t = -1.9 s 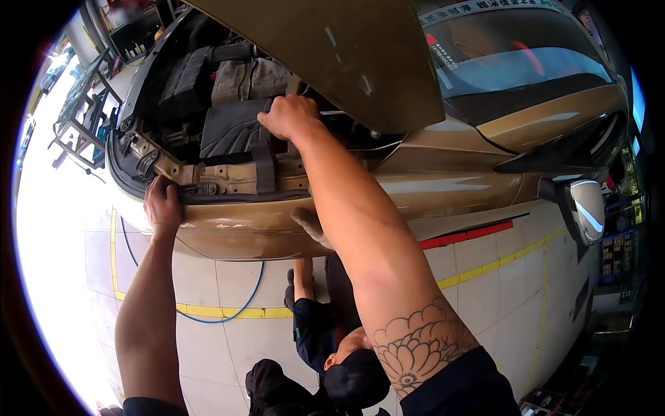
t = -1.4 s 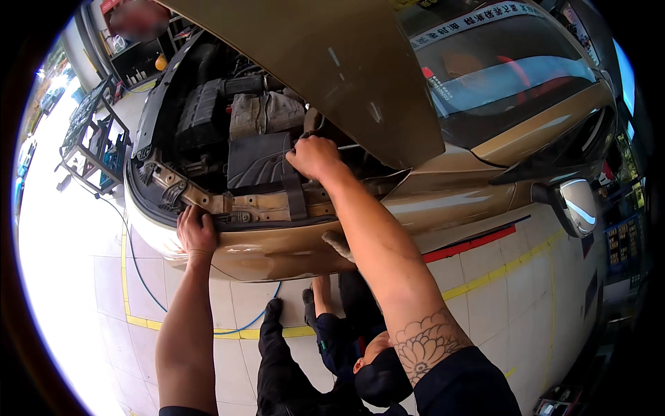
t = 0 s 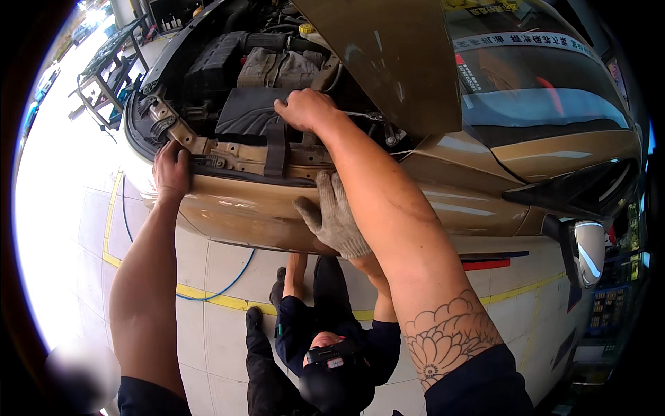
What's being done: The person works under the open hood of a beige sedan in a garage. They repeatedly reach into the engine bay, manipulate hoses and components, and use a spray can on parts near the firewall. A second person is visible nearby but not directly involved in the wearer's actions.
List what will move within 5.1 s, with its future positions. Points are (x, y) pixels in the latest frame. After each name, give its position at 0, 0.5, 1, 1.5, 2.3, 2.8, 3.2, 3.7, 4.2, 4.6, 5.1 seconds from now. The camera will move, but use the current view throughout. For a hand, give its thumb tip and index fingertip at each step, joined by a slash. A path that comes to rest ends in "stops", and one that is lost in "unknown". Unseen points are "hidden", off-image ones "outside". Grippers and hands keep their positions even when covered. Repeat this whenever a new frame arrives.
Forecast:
chrome ratchet wrench with socket: (351, 113) (348, 118) (352, 125) (354, 119) (368, 126) (352, 111) (346, 115) (353, 109) hidden hidden hidden
left hand: (181, 151)/(181, 152) (176, 148)/(177, 149) (183, 158)/(182, 161) (182, 148)/(181, 148) (191, 144)/(192, 140) (183, 151)/(184, 151) (173, 146)/(177, 145) (180, 143)/(182, 141) (187, 153)/(188, 153) (174, 146)/(174, 148) (185, 159)/(185, 159)
right hand: (276, 104)/(292, 109) (281, 121)/(294, 132) (283, 112)/(296, 119) (285, 123)/(299, 130) (294, 123)/(305, 130) (284, 96)/(292, 105) (279, 122)/(290, 125) (282, 95)/(291, 101) (278, 95)/(288, 102) (280, 119)/(291, 124) (272, 116)/(288, 124)

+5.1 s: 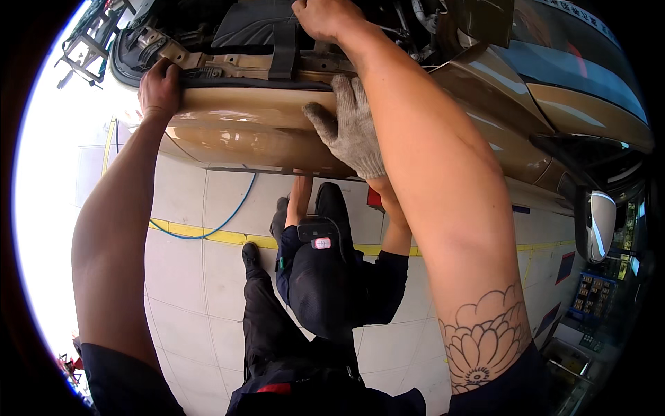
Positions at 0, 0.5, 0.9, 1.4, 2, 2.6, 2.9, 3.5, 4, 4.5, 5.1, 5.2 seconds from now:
left hand: (176, 61)/(176, 63) (173, 56)/(173, 55) (176, 48)/(176, 49) (181, 35)/(182, 38) (157, 48)/(157, 48) (102, 46)/(130, 38) (85, 17)/(88, 46) unknown
right hand: (286, 7)/(303, 20) outside/(308, 5) outside (374, 33)/(377, 64) (241, 95)/(270, 93) unknown

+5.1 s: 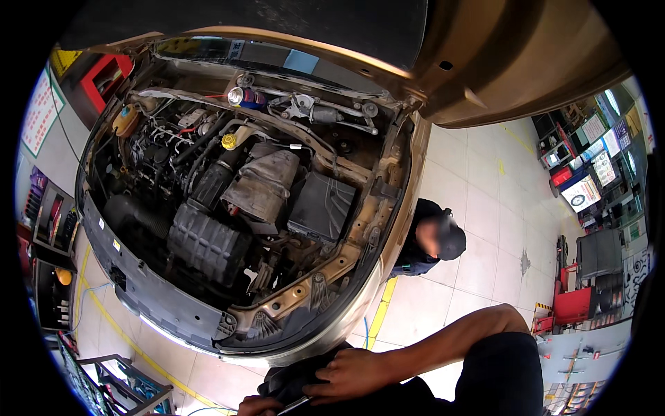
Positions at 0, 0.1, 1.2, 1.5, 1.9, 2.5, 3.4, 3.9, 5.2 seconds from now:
chrome ratchet wrench with socket: (294, 405) (298, 400) (329, 196) (357, 138) (353, 123) (350, 122) (342, 123) (348, 123) (358, 123)
left hand: (273, 394)/(283, 401) (278, 391)/(288, 398) (215, 214)/(217, 200) (216, 204)/(213, 204) (215, 199)/(210, 199) (215, 197)/(210, 196) (208, 145)/(212, 140) (249, 157)/(249, 153) (250, 150)/(246, 148)
right hand: (322, 403)/(308, 387) (323, 399)/(309, 383) (328, 211)/(328, 213) (352, 150)/(364, 144) (350, 132)/(359, 129) (343, 131)/(351, 131) (335, 126)/(346, 125) (342, 131)/(354, 126) (361, 135)/(363, 125)

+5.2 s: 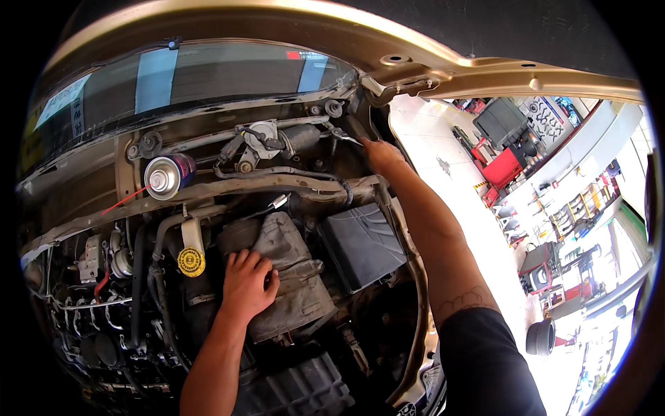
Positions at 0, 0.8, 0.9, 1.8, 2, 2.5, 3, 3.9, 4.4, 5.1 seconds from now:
chrome ratchet wrench with socket: (352, 140) (345, 141) (345, 138) (342, 141) (351, 136) (347, 146) (341, 137) (337, 135) (344, 143) (342, 142)
left hand: (272, 271)/(264, 274) (265, 186)/(246, 172) (265, 187)/(247, 173) (228, 192)/(216, 186) (229, 189)/(217, 184) (238, 192)/(222, 189) (230, 188)/(219, 179) (222, 191)/(213, 184) (231, 193)/(222, 185) (224, 195)/(218, 187)
right hand: (369, 152)/(358, 140) (356, 151)/(361, 150) (357, 150)/(361, 151) (342, 149)/(358, 153) (353, 144)/(368, 142) (347, 154)/(362, 159) (342, 145)/(357, 150) (342, 148)/(356, 149) (346, 152)/(361, 152) (345, 153)/(358, 156)

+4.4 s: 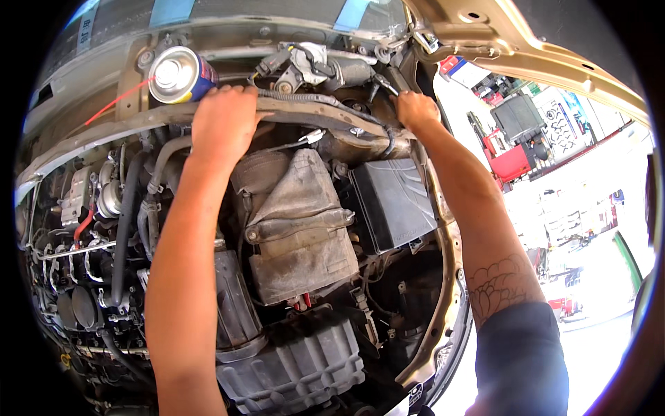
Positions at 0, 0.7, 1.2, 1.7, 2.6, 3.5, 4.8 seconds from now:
chrome ratchet wrench with socket: (390, 88) (389, 87) (389, 89) (401, 71) (399, 90) (389, 87) (396, 94)
left hand: (259, 113)/(249, 102) (249, 116)/(243, 104) (246, 117)/(241, 106) (246, 113)/(244, 101) (235, 113)/(237, 108) (236, 108)/(239, 105) (237, 119)/(242, 107)
right hand: (392, 98)/(405, 103) (391, 98)/(403, 105) (391, 107)/(399, 106) (414, 93)/(417, 84) (402, 102)/(415, 103) (386, 97)/(401, 104) (395, 102)/(409, 107)

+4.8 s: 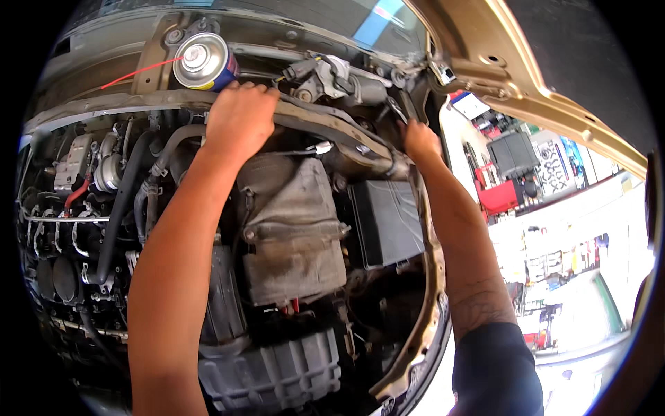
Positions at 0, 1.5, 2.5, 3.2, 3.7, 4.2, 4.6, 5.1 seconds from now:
left hand: (258, 113)/(265, 103) (259, 110)/(264, 102) (262, 113)/(267, 103) (258, 126)/(256, 120) (256, 116)/(246, 111) (256, 120)/(254, 113) (251, 120)/(247, 116) (269, 103)/(269, 89)
right hand: (398, 121)/(410, 128) (405, 124)/(409, 120) (401, 127)/(403, 123) (395, 135)/(399, 136) (398, 118)/(403, 100) (391, 119)/(392, 119) (397, 122)/(396, 106) (403, 118)/(411, 110)

